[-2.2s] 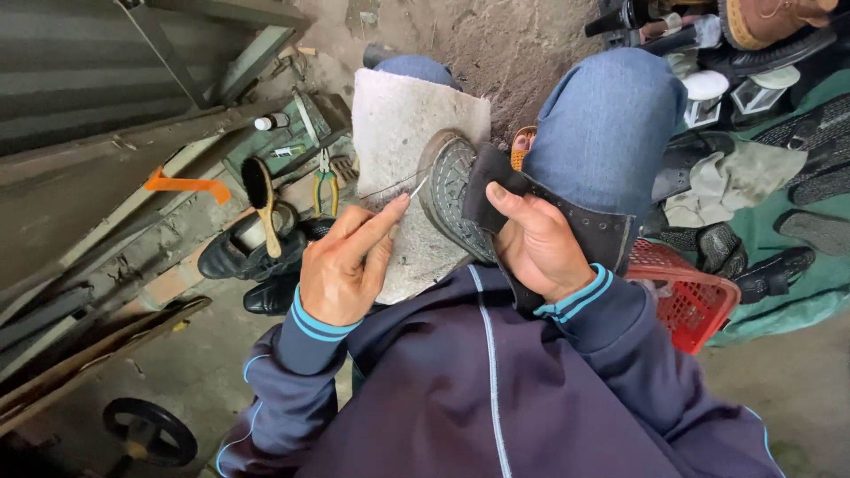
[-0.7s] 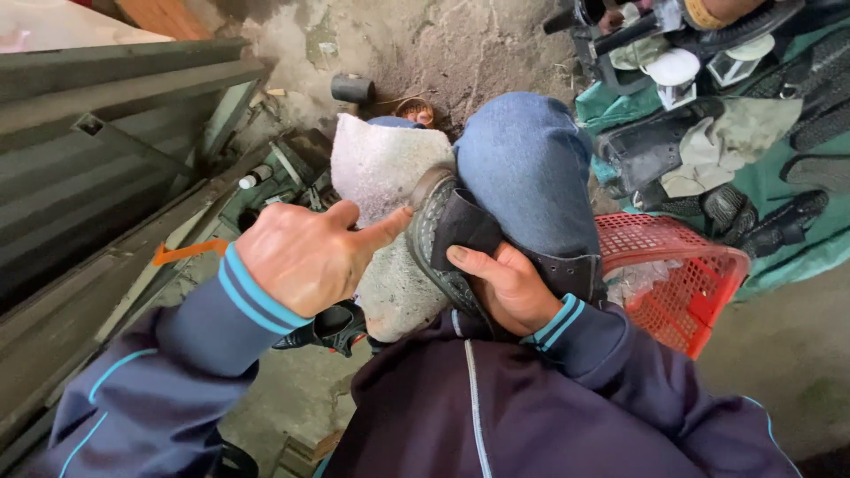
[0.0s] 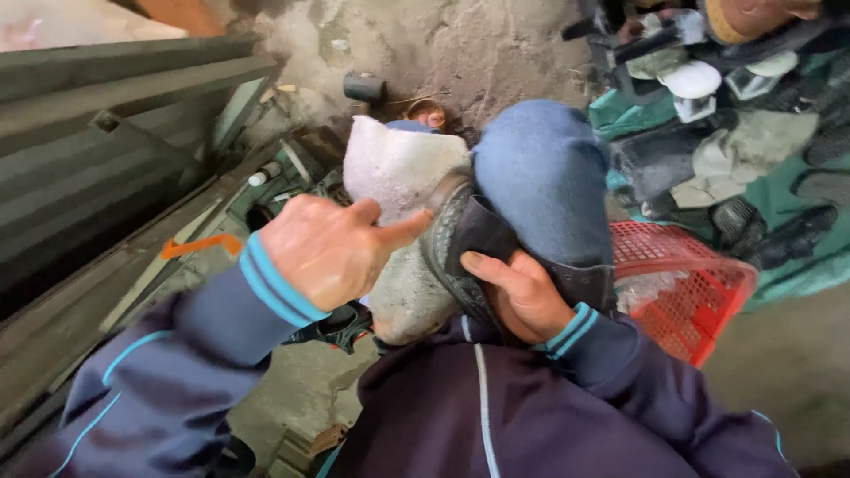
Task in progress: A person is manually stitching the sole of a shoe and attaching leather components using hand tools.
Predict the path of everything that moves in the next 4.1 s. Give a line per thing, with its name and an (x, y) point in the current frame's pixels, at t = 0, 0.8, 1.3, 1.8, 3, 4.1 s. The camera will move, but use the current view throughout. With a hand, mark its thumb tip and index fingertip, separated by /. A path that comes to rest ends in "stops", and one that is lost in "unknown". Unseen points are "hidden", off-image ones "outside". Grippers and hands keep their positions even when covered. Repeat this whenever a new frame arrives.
black leather boot: (483, 246) (486, 246) (470, 283) (472, 288) (480, 335) (464, 301)
stitching awl: (428, 216) (429, 215) (387, 299) (386, 297) (383, 307) (378, 295)
left hand: (376, 246)/(431, 215) (389, 237)/(424, 227) (367, 310)/(383, 298) (374, 307)/(385, 294) (377, 314)/(383, 300) (367, 303)/(380, 292)
right hand: (468, 257)/(450, 227) (467, 258)/(449, 227) (447, 305)/(428, 282) (467, 317)/(455, 285) (533, 387)/(529, 382) (442, 273)/(423, 277)

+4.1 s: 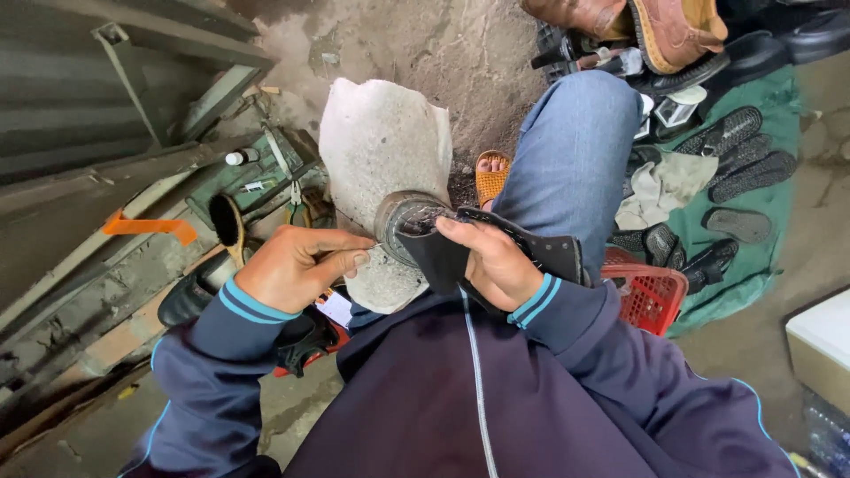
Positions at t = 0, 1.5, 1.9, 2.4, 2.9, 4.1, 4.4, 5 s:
black leather boot: (458, 247) (472, 233) (485, 228) (481, 236) (504, 229) (496, 224) (499, 222) (488, 240)
stitching awl: (372, 244) (381, 223) (250, 253) (385, 205) (307, 226) (351, 258) (338, 268) (306, 291)
left hand: (360, 251)/(374, 242) (400, 229)/(361, 240) (295, 252)/(242, 272) (416, 215)/(394, 176) (337, 210)/(332, 193) (377, 245)/(371, 273) (331, 295)/(330, 338) (336, 264)/(336, 282)
right hand: (439, 218)/(419, 225) (480, 238)/(480, 234) (484, 231)/(481, 227) (625, 267)/(598, 248) (438, 291)/(423, 230) (401, 236)/(387, 176) (403, 237)/(391, 176) (527, 251)/(516, 231)

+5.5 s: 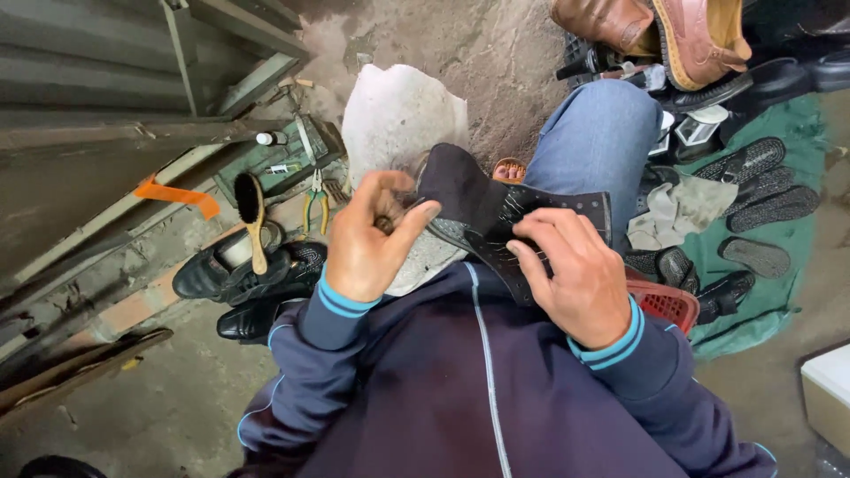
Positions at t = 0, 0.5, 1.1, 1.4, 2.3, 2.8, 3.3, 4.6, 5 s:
stitching awl: (396, 216) (418, 208) (410, 197) (398, 209) (367, 225) (375, 234) (380, 250) (370, 241) (374, 235)
left hand: (427, 203)/(405, 185) (451, 206)/(417, 176) (440, 195)/(387, 159) (431, 196)/(399, 170) (386, 198)/(377, 192) (382, 206)/(376, 178) (401, 223)/(403, 193) (393, 210)/(389, 209) (380, 211)/(388, 205)
right hand: (515, 239)/(515, 228) (517, 245)/(521, 249) (641, 261)/(634, 256) (703, 246)/(722, 233) (410, 220)/(410, 149) (462, 184)/(473, 135) (454, 210)/(467, 162) (468, 212)/(479, 167) (516, 224)/(503, 211)

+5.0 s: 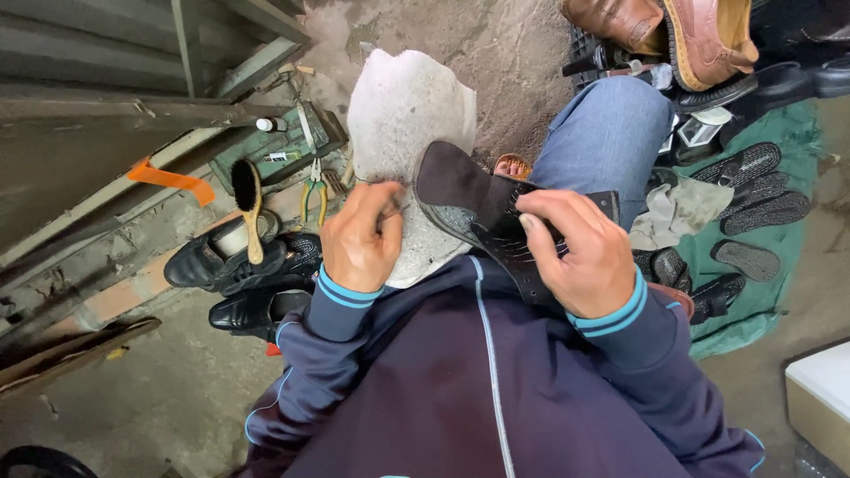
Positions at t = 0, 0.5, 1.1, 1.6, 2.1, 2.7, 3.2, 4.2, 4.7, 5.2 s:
black leather boot: (502, 215) (503, 217) (499, 213) (495, 213) (494, 210) (497, 205) (518, 215) (552, 161) (559, 170) (543, 182)
stitching awl: (381, 223) (386, 220) (364, 237) (365, 218) (406, 217) (309, 266) (259, 256) (449, 173) hidden hidden
dark thread: (388, 182) (379, 188) (395, 196) (403, 205) (411, 214) (382, 208) (402, 193) (431, 161) (458, 133) hidden
left hand: (388, 199)/(396, 193) (398, 214)/(402, 205) (385, 212)/(389, 202) (389, 189)/(389, 192) (390, 205)/(404, 194) (339, 253)/(336, 263) (271, 260)/(259, 255) (478, 157)/(488, 146) (443, 131)/(444, 156) (479, 119)/(463, 139)
right hand: (527, 215)/(515, 202) (517, 231)/(517, 207) (517, 224)/(511, 210) (514, 228)/(517, 233) (532, 228)/(525, 239) (486, 228)/(508, 239) (518, 227)/(518, 246) (546, 216)/(533, 219) (676, 257)/(661, 269) (565, 193)/(568, 175)

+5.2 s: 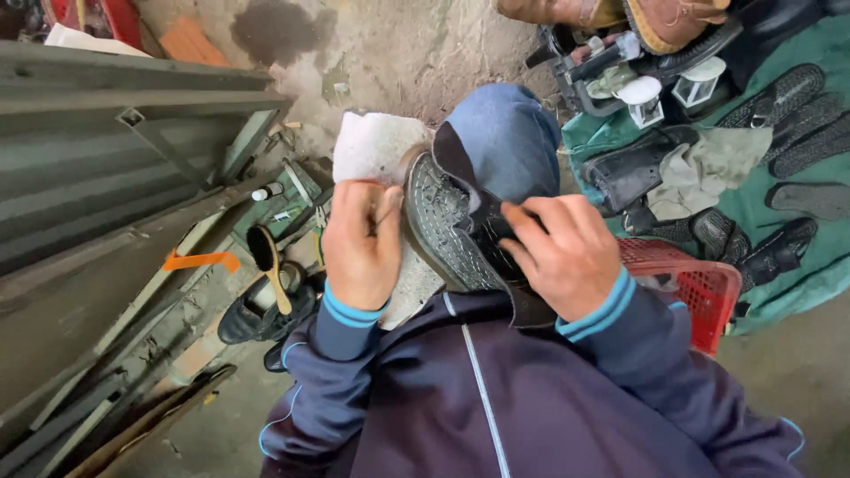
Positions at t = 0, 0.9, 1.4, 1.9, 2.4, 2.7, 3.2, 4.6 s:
black leather boot: (478, 228) (475, 225) (479, 232) (453, 256) (447, 249) (446, 240) (467, 220) (482, 196)
stitching awl: hidden (408, 220) (418, 209) (375, 258) (301, 256) (347, 247) (390, 206) (425, 176)
dark thread: hidden hidden hidden hidden (348, 247) (359, 228) hidden hidden
left hand: (394, 190)/(385, 211) (423, 195)/(400, 161) (430, 189)/(409, 156) (387, 240)/(363, 204) (308, 246)/(301, 220) (344, 262)/(339, 224) (365, 239)/(384, 218) (376, 210)/(419, 178)
right hand: (512, 227)/(509, 210) (499, 241)/(485, 229) (502, 260)/(487, 256) (434, 227)/(419, 218) (415, 254)/(408, 220) (424, 196)/(427, 215) (454, 189)/(444, 192) (465, 200)/(456, 169)

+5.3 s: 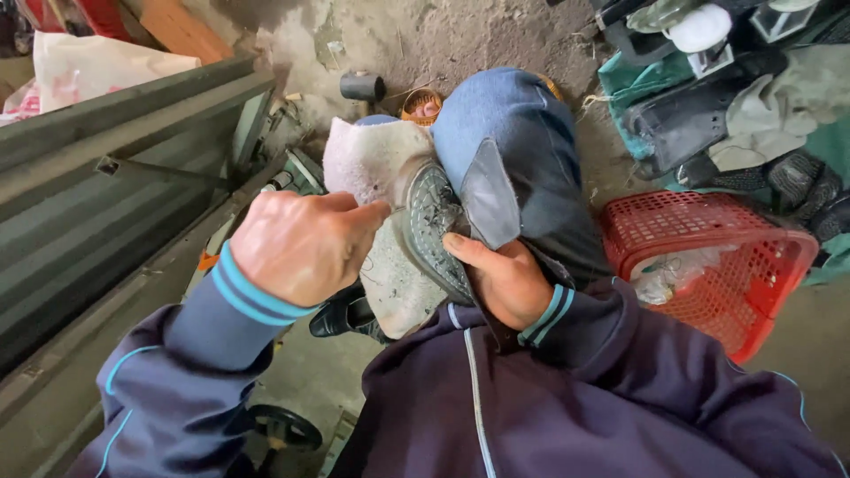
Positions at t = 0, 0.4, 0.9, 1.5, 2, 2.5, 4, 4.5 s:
black leather boot: (467, 232) (441, 275) (418, 304) (426, 344) (426, 361) (404, 362) (458, 263) (459, 257)
stitching awl: (396, 210) (350, 273) (356, 290) (354, 296) hidden hidden hidden hidden
left hand: (361, 223)/(377, 215) (322, 291)/(342, 285) (333, 301)/(354, 289) (340, 307)/(352, 290) (334, 312)/(351, 316) (338, 317)/(350, 317) (347, 302)/(361, 286) (351, 300)/(364, 283)
right hand: (452, 238)/(442, 200) (408, 281)/(392, 252) (379, 311)/(366, 276) (493, 382)/(482, 332) (467, 351)/(464, 338) (429, 383)/(441, 375) (457, 277)/(441, 269) (450, 272)/(440, 274)

